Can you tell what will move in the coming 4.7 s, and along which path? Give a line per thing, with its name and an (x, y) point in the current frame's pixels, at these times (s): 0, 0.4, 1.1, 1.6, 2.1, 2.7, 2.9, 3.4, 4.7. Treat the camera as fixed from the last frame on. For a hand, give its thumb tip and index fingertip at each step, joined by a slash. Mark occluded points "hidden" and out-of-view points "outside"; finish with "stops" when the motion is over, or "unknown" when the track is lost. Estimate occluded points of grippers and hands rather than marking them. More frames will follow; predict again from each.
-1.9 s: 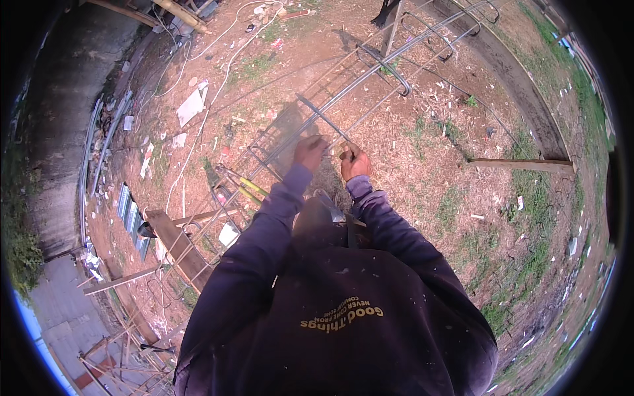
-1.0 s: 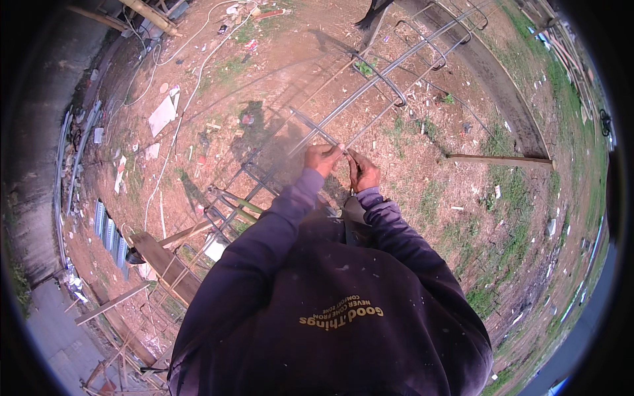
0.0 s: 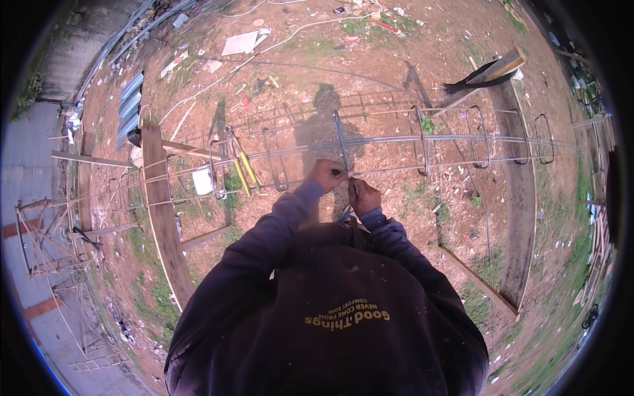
yellow-handled pliers: (242, 160) (242, 160) (242, 160) (242, 160) (242, 160) (243, 162) (306, 166) (385, 203) (385, 193)
thin tie wire: (350, 178) (361, 170) (361, 180) (340, 195) (348, 199) hidden hidden hidden hidden
right hand: (350, 186)/(351, 179) (367, 171)/(369, 169) (365, 196)/(365, 180) (334, 211)/(339, 209) (340, 211)/(343, 210) (237, 170)/(249, 152) (311, 189)/(309, 171) (395, 229)/(387, 193) (401, 209)/(398, 182)

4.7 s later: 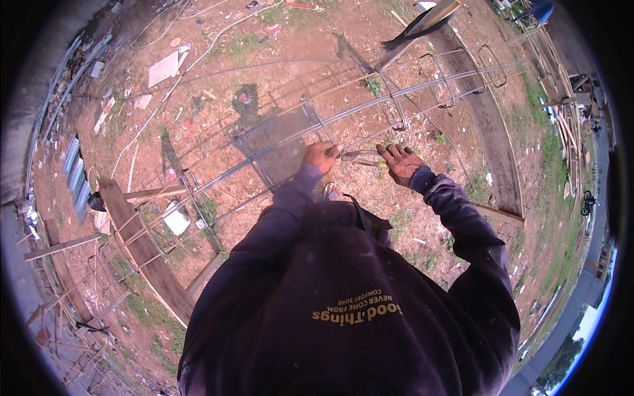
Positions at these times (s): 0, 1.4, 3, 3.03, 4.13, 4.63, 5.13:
yellow-handled pliers: (374, 158) (368, 175) (366, 190) (365, 190) (320, 202) (306, 123) (314, 131)
thin tie wire: hidden hidden (326, 177) (327, 181) (253, 225) (249, 255) (240, 239)
left hand: (341, 148)/(333, 154) (339, 148)/(330, 155) (330, 182)/(327, 180) (332, 187)/(329, 185) (251, 219)/(251, 216) (236, 257)/(244, 252) (224, 222)/(234, 221)
right hand: (393, 167)/(383, 144) (373, 189)/(380, 174) (357, 193)/(360, 195) (355, 198)/(360, 193) (321, 210)/(315, 201) (310, 135)/(309, 114) (240, 243)/(240, 243)

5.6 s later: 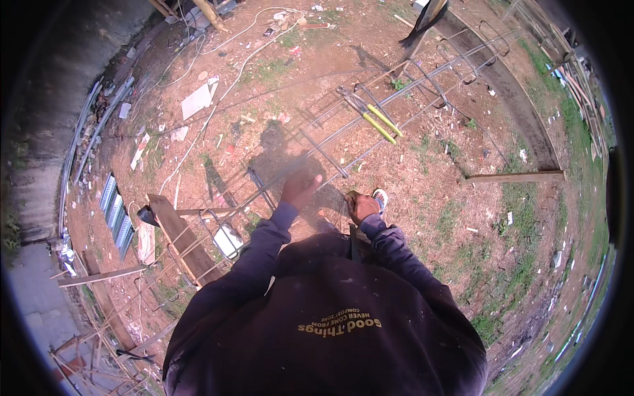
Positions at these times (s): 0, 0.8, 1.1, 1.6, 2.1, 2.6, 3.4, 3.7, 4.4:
thin tie wire: (337, 190) (340, 178) (343, 180) (343, 169) (348, 169) (345, 177) (351, 176) (349, 176) (353, 179)
left hand: (320, 181)/(313, 170) (335, 167)/(331, 176) (341, 170)/(336, 179) (342, 170)/(339, 178) (342, 169)/(340, 181) (345, 170)/(344, 179) (347, 171)/(342, 179) stops
right hand: (348, 199)/(350, 198) (344, 185)/(342, 187) (344, 190)/(345, 190) (347, 166)/(352, 159) (349, 169)/(355, 160) (348, 184)/(347, 179) (359, 192)/(355, 182) (349, 193)/(351, 175) (353, 188)/(361, 185)

